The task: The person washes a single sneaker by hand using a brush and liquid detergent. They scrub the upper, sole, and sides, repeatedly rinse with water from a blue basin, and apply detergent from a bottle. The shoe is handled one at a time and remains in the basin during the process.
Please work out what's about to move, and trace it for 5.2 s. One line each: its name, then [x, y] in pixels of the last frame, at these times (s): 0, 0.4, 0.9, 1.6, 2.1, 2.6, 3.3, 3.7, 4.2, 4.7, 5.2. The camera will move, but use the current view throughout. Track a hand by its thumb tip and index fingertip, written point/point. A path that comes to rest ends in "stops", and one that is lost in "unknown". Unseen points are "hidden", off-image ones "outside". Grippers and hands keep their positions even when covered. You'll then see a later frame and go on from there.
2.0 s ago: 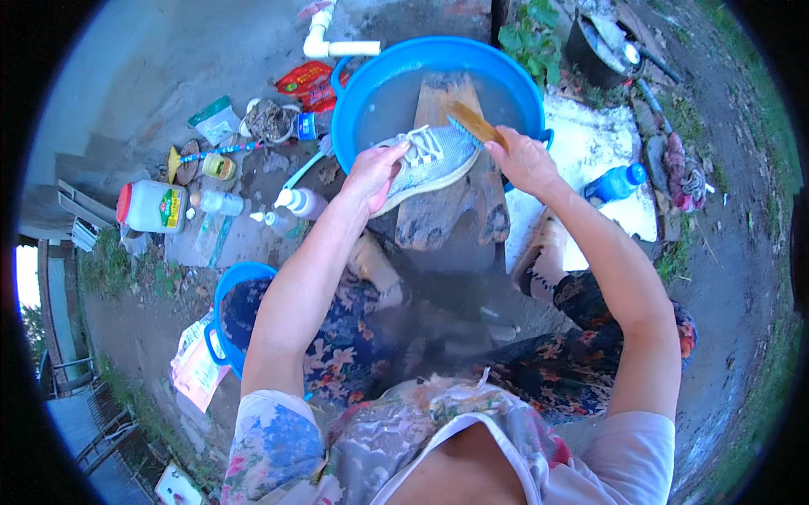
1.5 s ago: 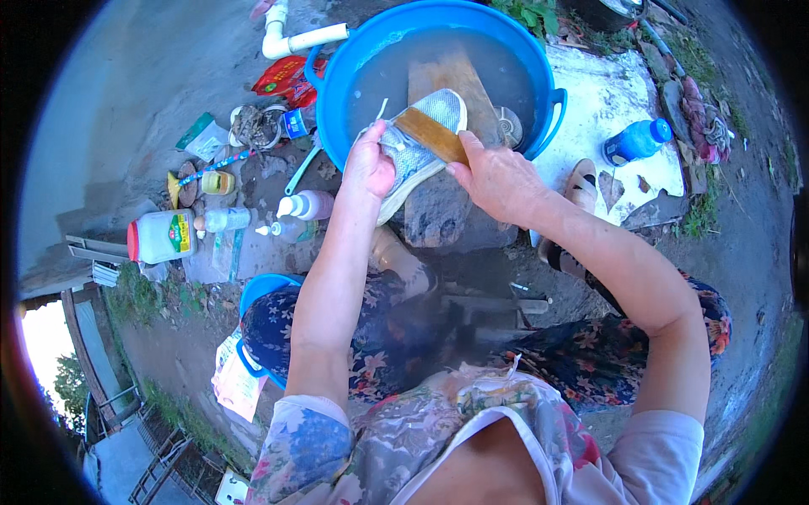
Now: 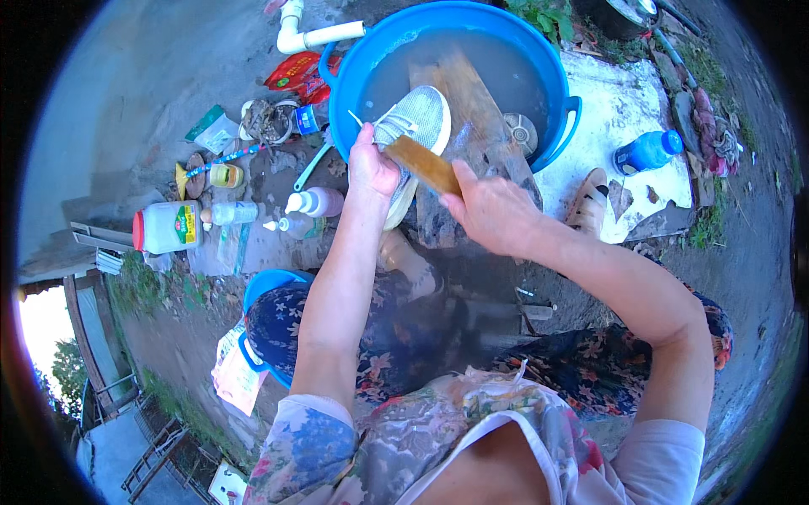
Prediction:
gray mesh sneaker: [412, 136] [411, 146] [411, 151] [410, 154] [424, 146] [411, 153] [405, 161] [421, 158] [439, 149] [428, 138] [398, 160]
wooden scrub brush with blue bristles: [427, 167] [438, 124] [422, 123] [430, 114] [444, 101] [444, 104] [411, 136] [469, 97] [460, 130] [503, 92] [468, 106]
left hand: [365, 123]/[383, 110] [370, 119]/[386, 111] [378, 126]/[392, 118] [389, 127]/[396, 121] [409, 122]/[411, 114] [383, 118]/[394, 121] [349, 123]/[391, 116] [431, 140]/[421, 145] [394, 109]/[433, 113] [465, 150]/[447, 138] [436, 107]/[453, 105]
right hand: [454, 179]/[473, 168] [456, 145]/[476, 137] [441, 140]/[461, 127] [447, 132]/[468, 121] [452, 128]/[472, 119] [454, 134]/[472, 125] [438, 165]/[453, 147] [482, 116]/[498, 102] [492, 151]/[491, 123] [526, 113]/[527, 91] [500, 139]/[506, 108]

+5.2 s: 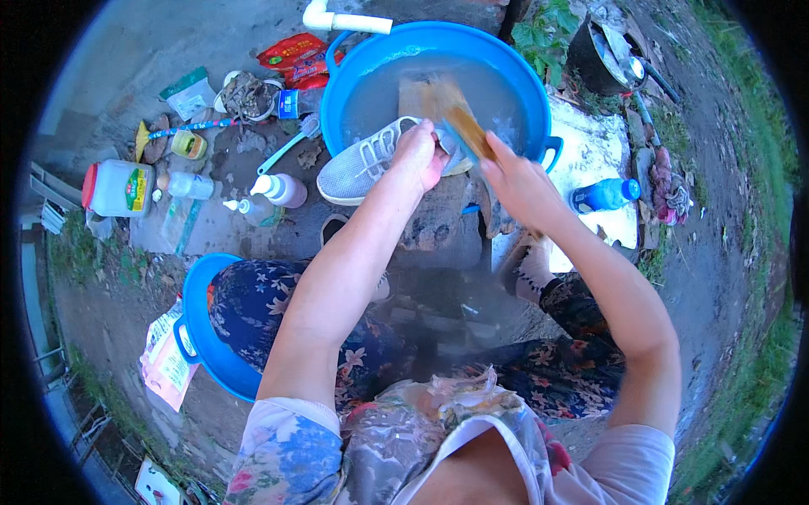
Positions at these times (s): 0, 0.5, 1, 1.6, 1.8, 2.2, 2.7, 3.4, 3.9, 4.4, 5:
gray mesh sneaker: [379, 162] [380, 157] [389, 152] [425, 178] [421, 186] [431, 180] [419, 185] [415, 175] [418, 160] [414, 167] [414, 170]
wooden scrub brush with blue bristles: [464, 125] [464, 132] [466, 113] [460, 119] [453, 131] [455, 112] [452, 116] [435, 162] [443, 190] [504, 171] [477, 152]
left hand: [429, 119]/[444, 121] [410, 106]/[441, 116] [460, 131]/[459, 139] [419, 100]/[436, 114] [404, 97]/[422, 115] [407, 95]/[431, 104] [436, 136]/[431, 131] [389, 163]/[399, 151] [405, 161]/[405, 149] [426, 155]/[404, 139] [390, 130]/[387, 144]
right hand: [487, 161]/[495, 135] [477, 165]/[485, 136] [480, 133]/[489, 110] [465, 159]/[481, 134] [458, 168]/[472, 142] [458, 142]/[475, 121] [458, 138]/[474, 118] [452, 194]/[459, 154] [473, 218]/[470, 178] [525, 199]/[525, 168] [483, 181]/[499, 159]

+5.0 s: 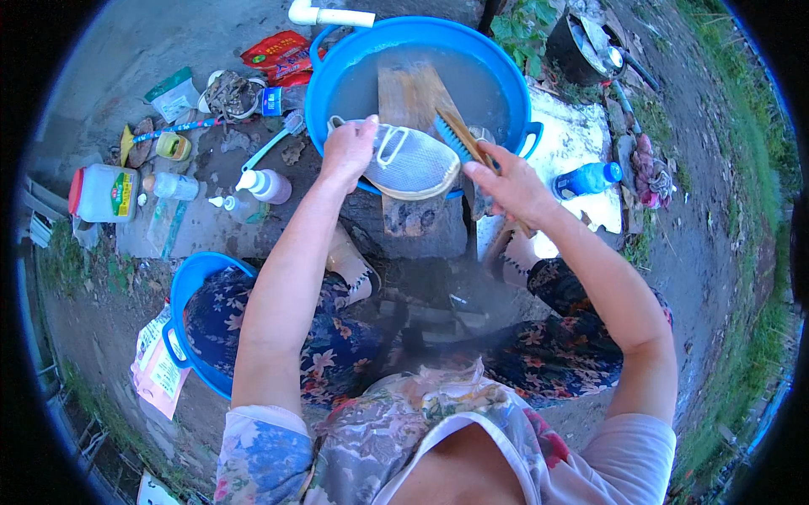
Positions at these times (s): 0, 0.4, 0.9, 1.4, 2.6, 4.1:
wooden scrub brush with blue bristles: [461, 139] [441, 123] [416, 83] [426, 107] [541, 213] [541, 213]
blue detergent bottle: [588, 179] [588, 179] [588, 179] [588, 179] [588, 179] [494, 56]
left hand: [375, 121]/[373, 136] [366, 119]/[375, 119] [411, 148]/[418, 141] [396, 137]/[402, 132] [389, 140]/[389, 134] [407, 138]/[417, 135]
right hand: [468, 165]/[483, 146] [447, 168]/[456, 119] [432, 118]/[432, 86] [450, 139]/[446, 118] [571, 203]/[597, 200] [551, 62]/[513, 28]

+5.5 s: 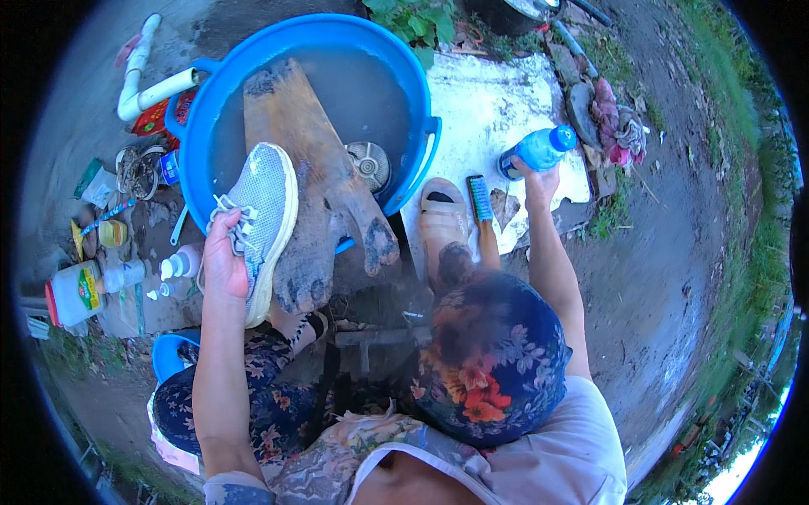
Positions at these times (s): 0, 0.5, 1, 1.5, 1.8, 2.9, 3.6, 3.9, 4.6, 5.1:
gray mesh sneaker: [262, 221] [264, 217] [265, 191] [266, 195] [266, 194] [260, 196] [144, 268] [161, 295] stops
wooden scrub brush with blue bristles: [483, 212] [483, 212] [563, 160] [265, 112] [283, 117] [279, 121] [393, 85] [410, 64] [370, 87] [419, 152]
left hand: [231, 211]/[238, 199] [241, 208]/[245, 194] [260, 192]/[267, 174] [259, 188]/[265, 174] [266, 183]/[275, 176] [269, 178]/[278, 172] [125, 268]/[125, 262] [146, 271]/[150, 275] [235, 344]/[244, 338] [252, 339]/[261, 330]
right hand: [515, 159]/[541, 149] [484, 234]/[497, 223] [553, 201]/[559, 183] [273, 155]/[258, 110] [299, 166]/[289, 128] [289, 164]/[282, 126] [429, 109]/[415, 65] [457, 91]/[452, 43] [367, 114]/[375, 111] [371, 154]/[377, 156]

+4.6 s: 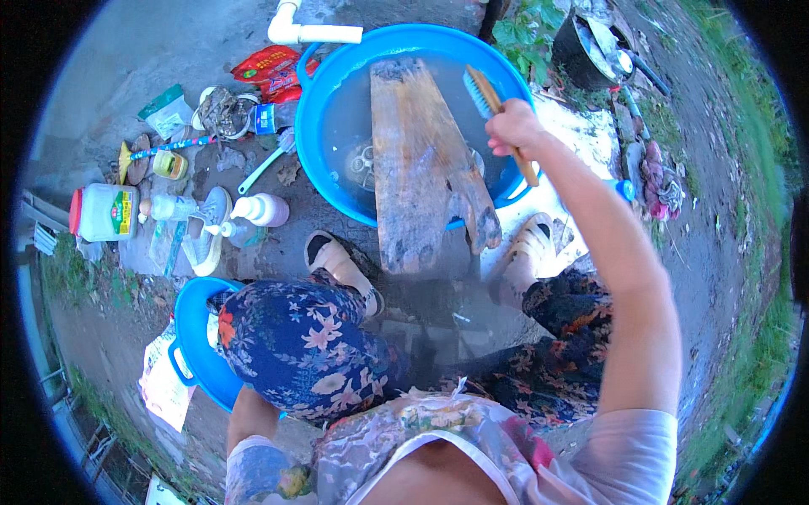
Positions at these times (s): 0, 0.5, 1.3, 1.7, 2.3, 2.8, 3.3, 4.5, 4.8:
gray mesh sneaker: [206, 229] [206, 229] [206, 229] [222, 213] stops
gray mesh sneaker: [363, 165] [363, 165] [404, 150] [439, 139] [437, 84] [411, 116] [388, 157] [391, 145] [388, 142]
wooden scrub brush with blue bristles: [490, 105] [512, 173] [497, 164] [465, 79] [523, 55] [483, 110] [423, 125] [449, 106] [447, 118]
left hand: [288, 302]/[297, 299] [308, 301]/[318, 296] [293, 284]/[291, 278] [230, 237]/[219, 222] [257, 192]/[261, 172] [428, 172]/[414, 117] [372, 217]/[396, 172] [373, 205]/[390, 161] [373, 200]/[389, 154]
right hand: [490, 126]/[492, 126] [474, 162]/[477, 165] [459, 152]/[453, 150] [492, 106]/[503, 100] [516, 76]/[519, 71] [466, 115]/[472, 123] [443, 135]/[448, 113] [444, 118]/[458, 107] [449, 134]/[456, 119]

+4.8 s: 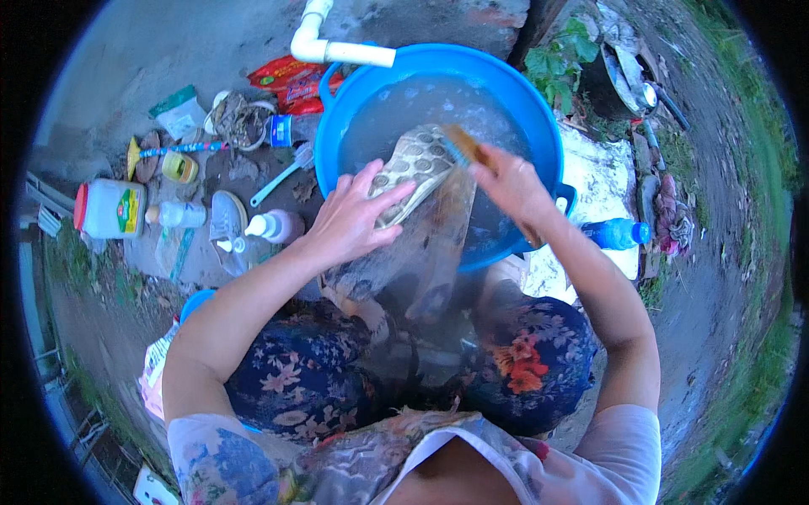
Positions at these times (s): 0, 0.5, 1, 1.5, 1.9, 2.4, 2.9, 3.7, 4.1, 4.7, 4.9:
gray mesh sneaker: [411, 174] [411, 167] [414, 161] [418, 161] [440, 141] [436, 179] [432, 174] [415, 153] [427, 148] [436, 147] [424, 149]
wooden scrub brush with blue bristles: [470, 150] [402, 171] [479, 138] [453, 144] [523, 120] [487, 146] [483, 138] [439, 119] [434, 138] [466, 113] [447, 140]
left hand: [392, 232]/[411, 187] [397, 227]/[369, 168] [394, 178]/[381, 155] [394, 176]/[390, 157] [391, 176]/[411, 132] [410, 179]/[417, 174] [411, 178]/[406, 181] [402, 118]/[416, 119] [406, 122]/[421, 118] [418, 120]/[432, 121] [404, 123]/[422, 122]
right hand: [472, 168]/[479, 151] [426, 201]/[428, 161] [481, 157]/[494, 140] [463, 178]/[473, 144] [514, 128]/[526, 121] [479, 152]/[493, 143] [477, 145]/[490, 139] [452, 140]/[467, 124] [444, 155]/[458, 138] [466, 131]/[481, 122] [455, 155]/[468, 144]

